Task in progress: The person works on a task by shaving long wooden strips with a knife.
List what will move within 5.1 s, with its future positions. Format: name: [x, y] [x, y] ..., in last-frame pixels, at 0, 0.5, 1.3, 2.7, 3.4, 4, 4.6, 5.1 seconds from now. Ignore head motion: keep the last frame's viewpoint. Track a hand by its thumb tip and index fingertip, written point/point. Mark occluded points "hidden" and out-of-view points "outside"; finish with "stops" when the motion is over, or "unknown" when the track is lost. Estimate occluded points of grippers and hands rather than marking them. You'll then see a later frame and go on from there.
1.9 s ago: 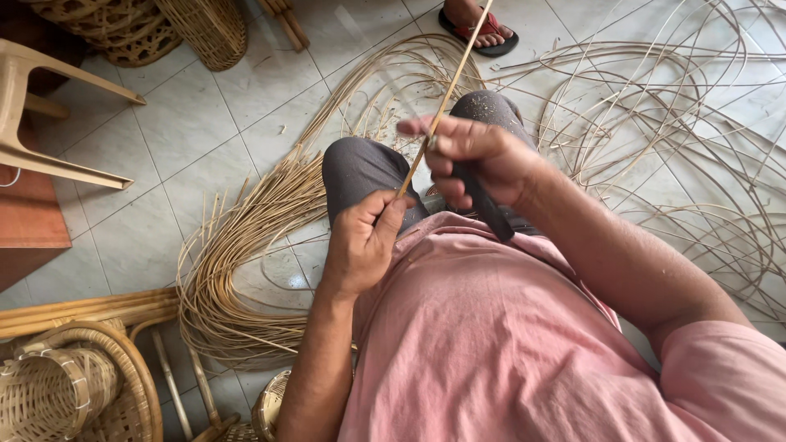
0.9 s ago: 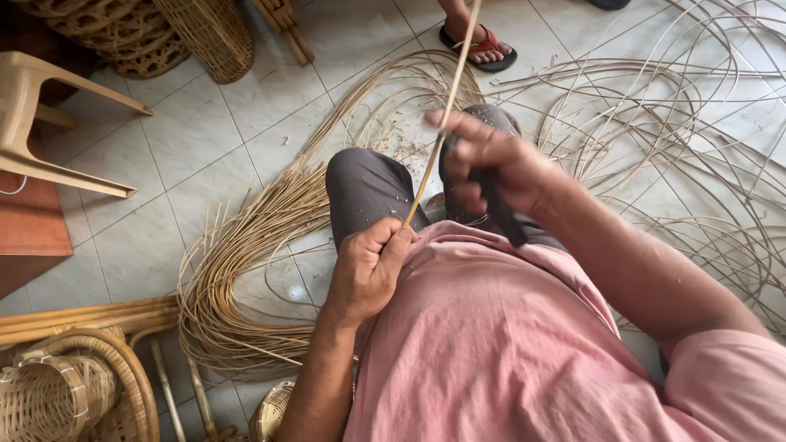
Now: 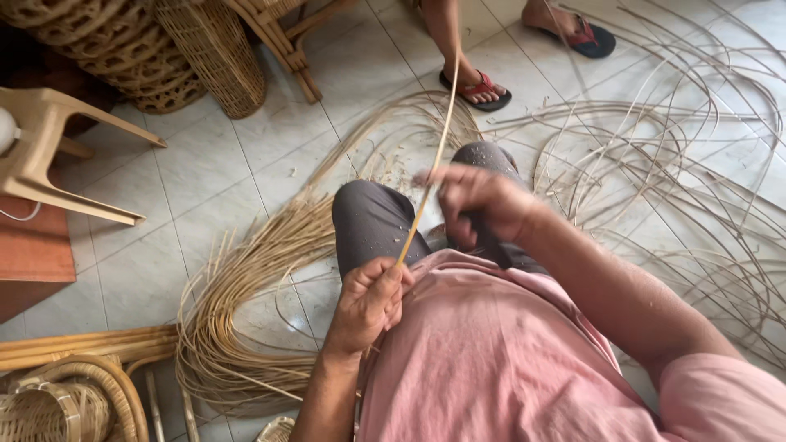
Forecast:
black-handled knife: [445, 196] [453, 146] [440, 198] [469, 138] [450, 199] [486, 144] [441, 218] [441, 217]
long thin rattan strip: [418, 219] [419, 227] [416, 232] [418, 215] [421, 210] [429, 206] [441, 202] [431, 214]
left hand: [397, 274]/[412, 286] [386, 300]/[398, 314] [393, 294]/[408, 302] [392, 265]/[395, 274] [397, 261]/[409, 268] [394, 291]/[397, 282] [422, 234]/[432, 245] [414, 253]/[422, 263]
right hand: [454, 196]/[428, 180] [465, 166]/[435, 153] [447, 202]/[418, 188] [476, 147]/[444, 144] [462, 204]/[433, 161] [491, 153]/[465, 124] [461, 212]/[425, 186] [455, 220]/[428, 192]

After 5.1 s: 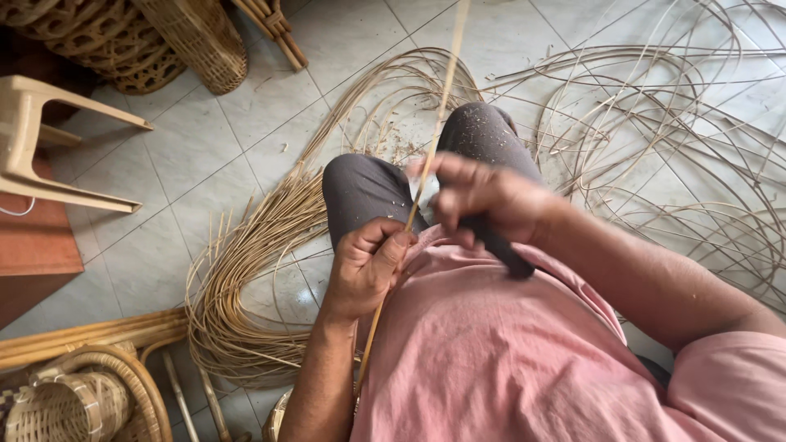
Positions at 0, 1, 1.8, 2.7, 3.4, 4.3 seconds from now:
black-handled knife: [430, 194] [437, 160] [419, 194] [408, 201] [422, 173] [434, 154]
long thin rattan strip: [420, 190] [416, 214] [415, 199] [410, 188] [412, 195] [414, 183]
left hand: [403, 234]/[413, 243] [400, 263]/[406, 275] [411, 221]/[419, 210] [407, 207]/[413, 222] [401, 226]/[413, 221] [400, 218]/[412, 213]
right hand: [444, 196]/[414, 167] [437, 170]/[426, 150] [425, 206]/[412, 187] [414, 216]/[399, 196] [429, 184]/[417, 171] [433, 170]/[412, 146]

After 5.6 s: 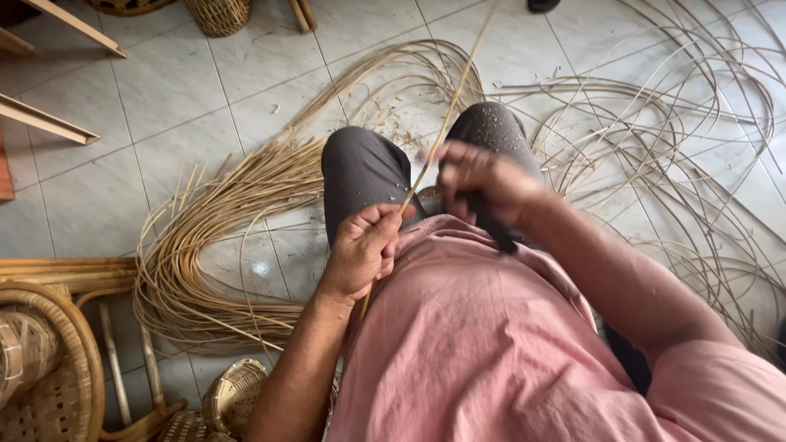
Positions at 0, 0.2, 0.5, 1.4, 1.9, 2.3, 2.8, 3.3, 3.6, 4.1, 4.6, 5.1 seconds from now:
black-handled knife: [447, 174] [483, 111] [491, 121] [457, 170] [447, 142] [476, 145] [565, 75] [554, 92] [576, 84] [584, 97] [569, 124] [576, 152]
long thin rattan strip: [420, 177] [430, 184] [427, 197] [430, 196] [427, 187] [412, 163] [420, 169] [450, 198] [430, 173] [457, 206] [459, 208] [467, 216]
left hand: [396, 215]/[409, 212] [388, 243]/[402, 240] [377, 265]/[394, 261] [390, 255]/[407, 254] [414, 236]/[410, 219] [400, 206]/[402, 217] [361, 275]/[358, 295] [307, 289]/[313, 291] [316, 287]/[298, 308] [298, 274]/[302, 271] [319, 286]/[325, 280] [311, 273]/[320, 273]
right hand: [449, 162]/[438, 142] [491, 110]/[478, 103] [496, 121]/[469, 113] [466, 169]/[443, 146] [456, 150]/[435, 122] [457, 129]/[447, 120] [528, 75]/[528, 78] [533, 92]/[526, 96] [545, 80]/[539, 95] [548, 105]/[546, 118] [548, 117]/[541, 118] [564, 136]/[547, 147]

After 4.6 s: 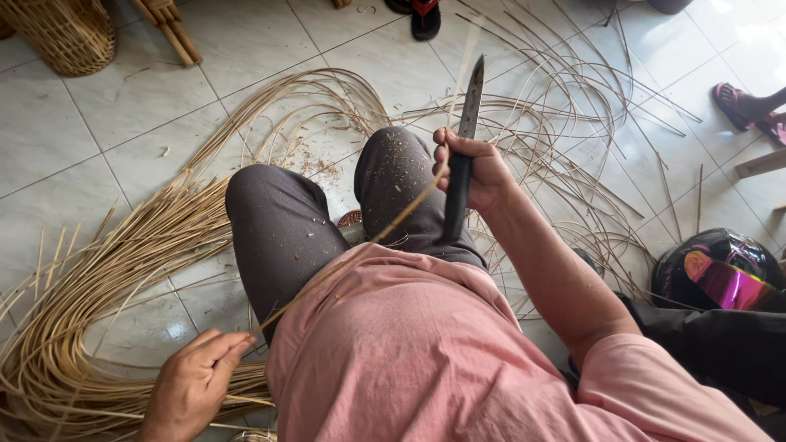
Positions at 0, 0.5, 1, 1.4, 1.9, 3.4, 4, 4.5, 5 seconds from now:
black-handled knife: [464, 145] [475, 169] [486, 144] [492, 144] [508, 133] [426, 155] [426, 163] [421, 165] [416, 153]
long thin rattan strip: [381, 236] [390, 242] [391, 217] [387, 231] [365, 203] [399, 202] [401, 217] [396, 217] [394, 208]
left hand: [244, 348]/[250, 338] [232, 334]/[242, 331] [262, 346]/[272, 351] [222, 367]/[238, 366] [308, 285]/[310, 300] [392, 222]/[398, 227] [324, 174]/[315, 199] [377, 218]/[367, 225] [390, 233]/[389, 235]
right hand: [445, 141]/[440, 141] [463, 156]/[450, 168] [480, 126]/[456, 138] [480, 129]/[460, 129] [499, 115]/[478, 121] [409, 168]/[408, 162] [407, 182]/[408, 175] [404, 182]/[405, 174] [398, 171]/[399, 164]

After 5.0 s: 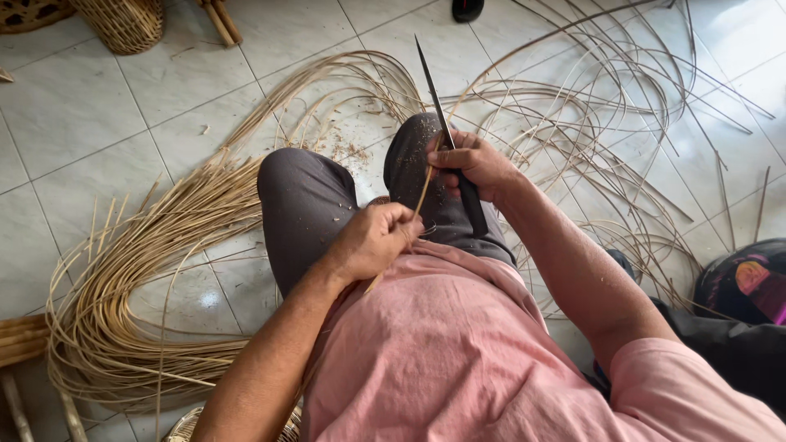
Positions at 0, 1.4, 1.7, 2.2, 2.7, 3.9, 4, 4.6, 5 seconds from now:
black-handled knife: [448, 140] [459, 143] [449, 152] [444, 145] [438, 175] [460, 155] [460, 154] [462, 159] [429, 168]
long thin rattan strip: [422, 196] [408, 196] [395, 198] [411, 169] [412, 178] [407, 210] [410, 216] [411, 183] [394, 187]
left hand: [417, 222]/[416, 224] [369, 266]/[370, 284] [361, 276]/[356, 277] [395, 197]/[393, 215] [395, 203]/[398, 219] [382, 272]/[382, 292] [388, 267]/[389, 282] [395, 215]/[398, 236] [380, 217]/[382, 237]
right hand: [429, 158]/[430, 151] [459, 147]/[444, 136] [449, 146]/[437, 142] [443, 141]/[431, 138] [437, 180]/[418, 165] [465, 145]/[431, 145] [462, 145]/[430, 147] [460, 148]/[427, 143] [435, 166]/[407, 152]

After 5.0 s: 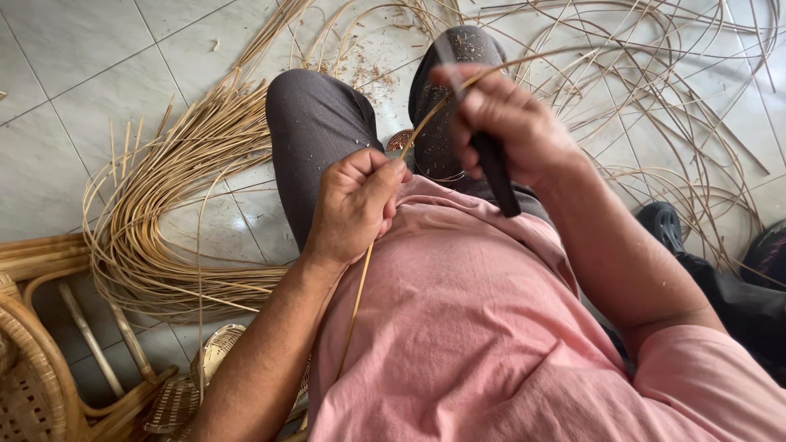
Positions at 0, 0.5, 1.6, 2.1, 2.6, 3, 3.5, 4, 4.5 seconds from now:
black-handled knife: [464, 104] [444, 121] [425, 116] [423, 103] [417, 129] [428, 106] [424, 113] [439, 116] [492, 90]
long thin rattan strip: [420, 126] [419, 129] [430, 88] [433, 90] [422, 107] [415, 105] [428, 89] [438, 88] [438, 110]
left hand: [401, 163]/[403, 186] [410, 167]/[415, 171] [424, 114]/[426, 134] [407, 121]/[411, 133] [413, 124]/[416, 152] [410, 123]/[416, 140] [409, 120]/[407, 139] [416, 127]/[429, 137] [417, 146]/[434, 147]
right hand: [473, 101]/[439, 81] [448, 123]/[425, 99] [432, 130]/[413, 90] [422, 125]/[416, 116] [423, 144]/[408, 97] [425, 123]/[410, 81] [423, 127]/[410, 90] [443, 129]/[427, 77] [481, 89]/[466, 52]

